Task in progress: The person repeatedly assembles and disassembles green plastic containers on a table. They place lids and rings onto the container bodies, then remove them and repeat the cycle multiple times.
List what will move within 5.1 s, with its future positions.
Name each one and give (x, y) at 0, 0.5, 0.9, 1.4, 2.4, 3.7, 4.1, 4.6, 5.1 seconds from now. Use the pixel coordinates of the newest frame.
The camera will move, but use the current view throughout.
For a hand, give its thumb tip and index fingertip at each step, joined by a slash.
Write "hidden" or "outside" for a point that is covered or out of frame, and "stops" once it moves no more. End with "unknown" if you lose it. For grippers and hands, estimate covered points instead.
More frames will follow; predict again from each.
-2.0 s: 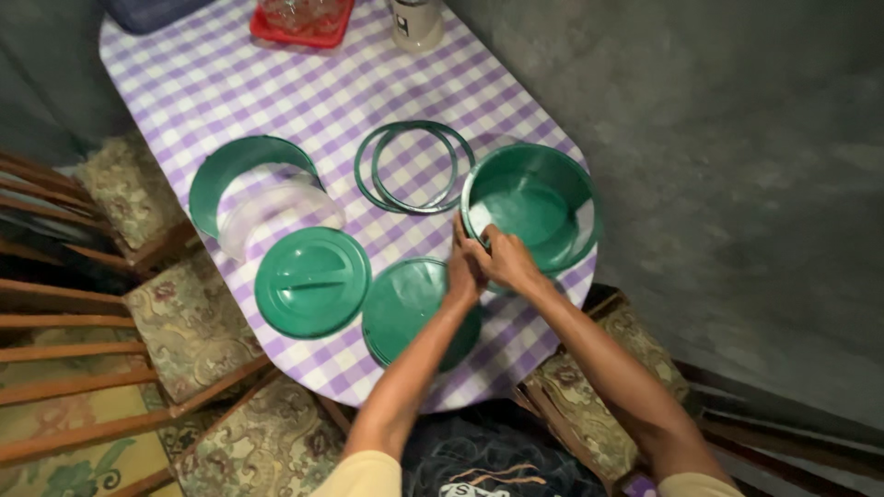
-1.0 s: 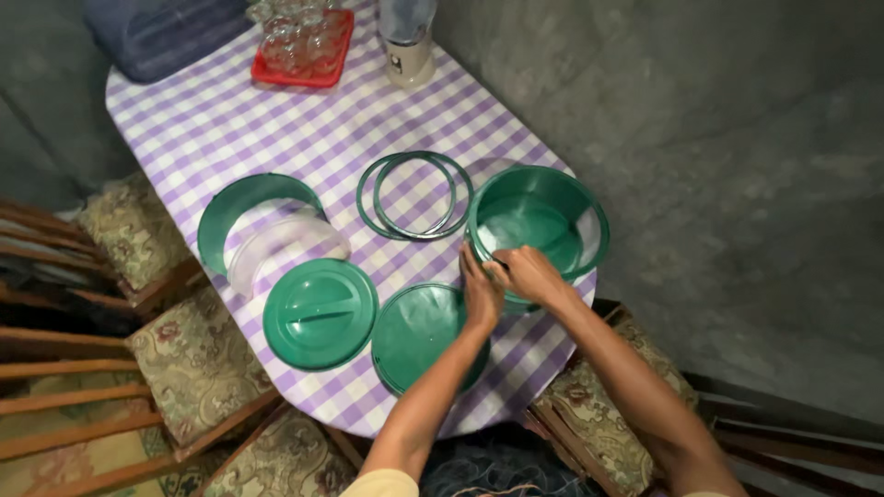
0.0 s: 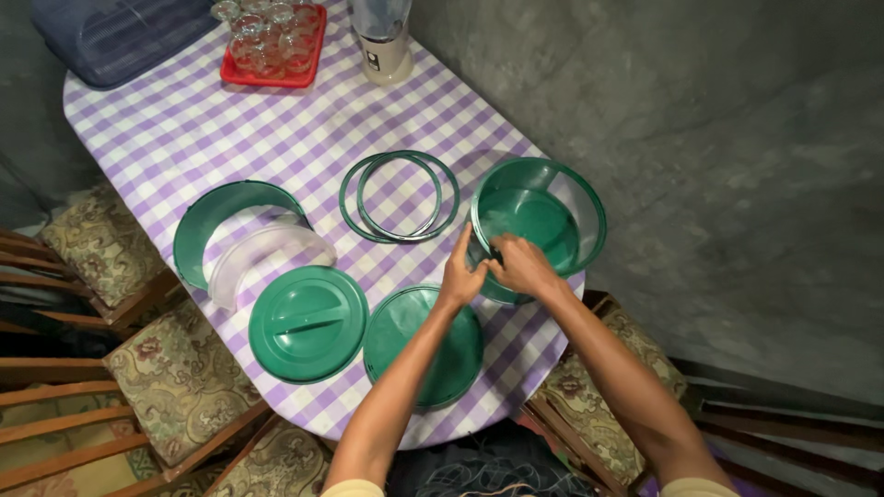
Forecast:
green plastic ring: (539, 221) (540, 218) (539, 214) (541, 210) (546, 219) (545, 212) (547, 219) (543, 196) (419, 192)
clear curved plastic panel: (576, 204) (579, 201) (577, 196) (575, 195) (537, 179) (521, 176) (518, 184) (506, 196) (506, 196)
green curved plastic panel: (507, 182) (502, 188) (497, 189) (489, 204) (509, 267) (564, 265) stops
left hand: (485, 262)/(467, 222) (491, 262)/(471, 226) (491, 257)/(471, 222) (479, 227)/(456, 203) (524, 275)/(478, 264) (480, 255)/(466, 221) (478, 254)/(469, 223) (457, 235)/(458, 219) (370, 231)/(373, 226)
right hand: (489, 263)/(494, 247) (490, 248)/(496, 254) (480, 244)/(496, 250) (501, 252)/(511, 246) (469, 239)/(488, 213) (482, 245)/(492, 246) (482, 240)/(492, 245) (477, 243)/(487, 240) (418, 263)/(413, 251)

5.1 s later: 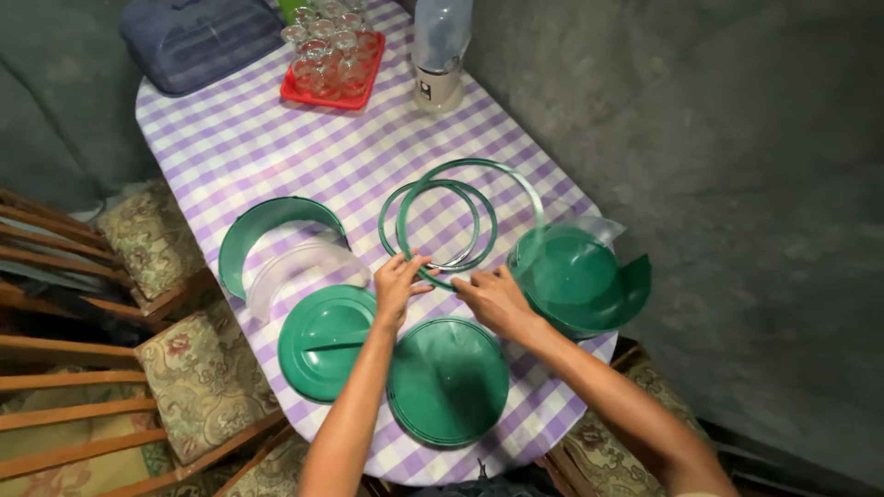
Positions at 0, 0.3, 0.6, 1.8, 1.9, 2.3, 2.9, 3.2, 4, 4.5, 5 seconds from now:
green plastic ring: (470, 225) (433, 216) (437, 204) (443, 212) (435, 212) stops
green plastic ring: (449, 225) (449, 225) (449, 225) (441, 215) (434, 216) stops
clear curved plastic panel: (552, 237) (552, 237) (552, 237) (552, 237) (552, 237) (552, 237) (552, 237) (550, 236) (563, 192) (448, 227) (335, 263)
left hand: (416, 257)/(418, 251) (392, 250)/(393, 245) (399, 232)/(400, 229) (407, 235)/(392, 226) (403, 238)/(388, 230) (406, 245)/(383, 236) (450, 220)/(443, 208) (540, 233)/(531, 217) (541, 206)/(540, 197) (409, 250)/(410, 240) (292, 321)/(286, 308)
right hand: (462, 296)/(457, 284) (450, 268)/(464, 238) (469, 247)/(492, 232) (467, 248)/(487, 242) (462, 245)/(482, 238) (460, 242)/(477, 238) (453, 261)/(454, 252) (551, 241)/(552, 242) (611, 241)/(630, 237) (511, 228)/(514, 218) (399, 275)/(403, 273)

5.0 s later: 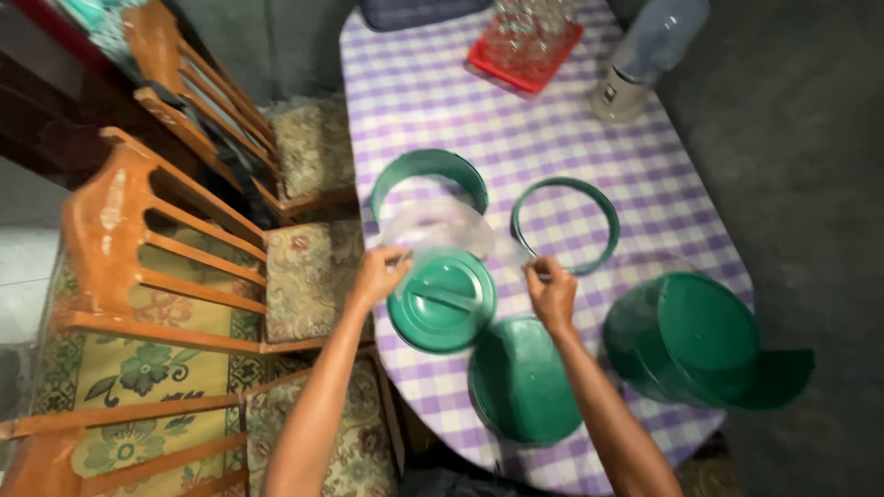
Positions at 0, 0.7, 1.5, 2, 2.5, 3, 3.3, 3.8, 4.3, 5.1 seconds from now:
green round stacking container: (685, 335) (685, 335) (685, 335) (685, 335) (674, 332) (678, 357) (684, 369) (687, 358) (654, 342) (654, 342)
clear curved plastic panel: (467, 229) (439, 219) (431, 213) stops
green curved plastic panel: (746, 387) (746, 387) (746, 387) (746, 387) (703, 389) (659, 315) (675, 312) (719, 300) (709, 285) (725, 290)
left hand: (413, 265)/(410, 252) (390, 247)/(387, 246) (399, 238)/(384, 235) (563, 303)/(565, 295) (607, 373)/(611, 349) (622, 383)/(620, 346) (670, 402)/(637, 342) (655, 337)/(655, 307) (598, 303)/(606, 287) (666, 413)/(712, 409)
right hand: (527, 264)/(531, 263) (490, 249)/(494, 247) (507, 263)/(522, 249) (661, 336)/(678, 306) (675, 386)/(679, 373) (652, 302)/(659, 309) (672, 287)/(679, 299) (657, 389)/(651, 358) (610, 314)/(613, 302) (750, 375)/(755, 373)

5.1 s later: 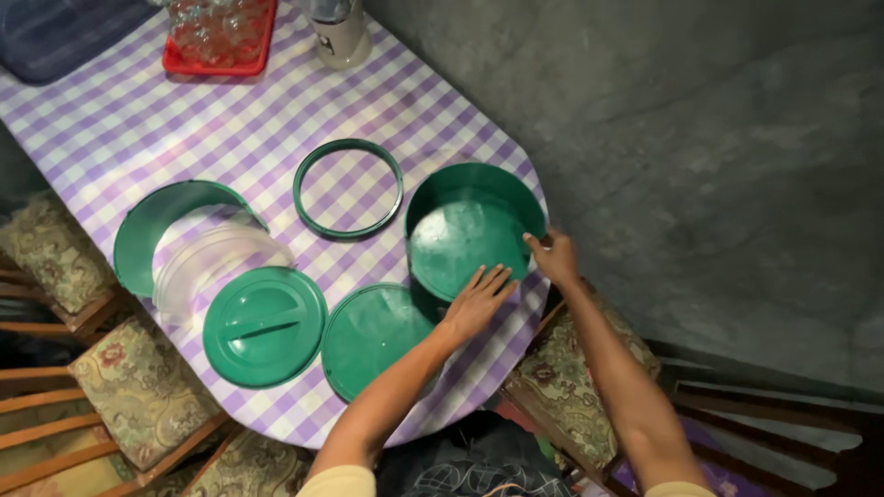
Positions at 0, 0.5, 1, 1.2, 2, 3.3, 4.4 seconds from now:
green curved plastic panel: (481, 181) (477, 182) (471, 177) (469, 177) (475, 174) (447, 181) (463, 180)
left hand: (487, 306)/(513, 282) (508, 293)/(512, 258) (522, 268)/(517, 235) (520, 268)/(516, 235) (521, 268)/(518, 233) (433, 265)/(424, 261) (396, 244)/(395, 236)
right hand: (526, 238)/(532, 233) (523, 238)/(530, 243) (521, 235)/(523, 242) (520, 236)/(522, 242) (523, 238)/(526, 233) (459, 195)/(451, 156) (394, 240)/(395, 231)

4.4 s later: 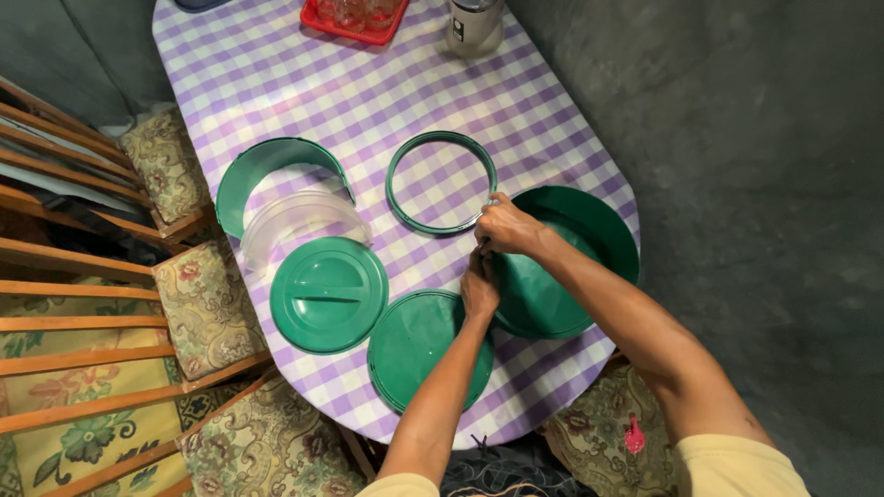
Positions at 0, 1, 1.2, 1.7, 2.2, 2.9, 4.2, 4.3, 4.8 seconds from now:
green round stacking container: (544, 279) (561, 266) stops
green curved plastic panel: (580, 214) (524, 293) (509, 323) (395, 301) (306, 194) (290, 142) (285, 142) (287, 143) (293, 155)
left hand: (485, 255)/(484, 246) (451, 270)/(427, 232) (418, 276)/(400, 236) (274, 301)/(269, 295) (215, 259)/(208, 251) (225, 215)/(228, 208) (229, 206)/(230, 202) (234, 205)/(231, 199) (253, 212)/(235, 198)
right hand: (486, 252)/(490, 243) (484, 210)/(489, 199) (426, 259)/(429, 247) (373, 284)/(389, 246) (374, 222)/(386, 231) (358, 149)/(349, 140) (344, 157)/(336, 134) (345, 156)/(342, 136) (359, 175)/(350, 159)

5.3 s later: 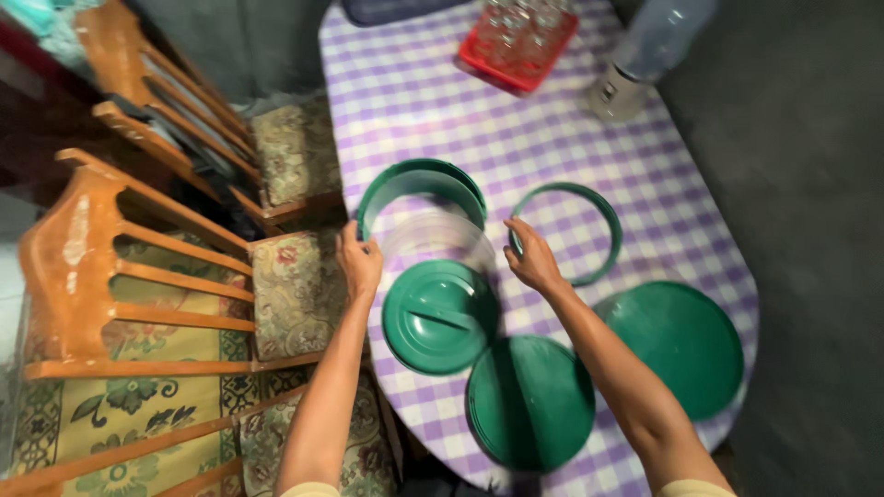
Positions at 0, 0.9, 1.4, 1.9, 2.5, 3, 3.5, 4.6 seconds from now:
green round stacking container: (670, 349) (660, 350) (646, 345) (647, 344) (651, 351) (648, 348) (659, 357) (679, 355)
left hand: (373, 236)/(360, 220) (610, 360)/(596, 322) (595, 338)/(595, 316) (597, 345)/(589, 328) (594, 345)/(583, 331) (577, 349)/(580, 326) (589, 350)/(589, 331) (627, 373)/(608, 354)
right hand: (508, 248)/(508, 219) (728, 407)/(732, 397) (691, 417)/(692, 414) (679, 412)/(694, 418) (607, 404)/(620, 391) (603, 396)/(617, 392) (612, 393)/(624, 390) (661, 434)/(685, 412)

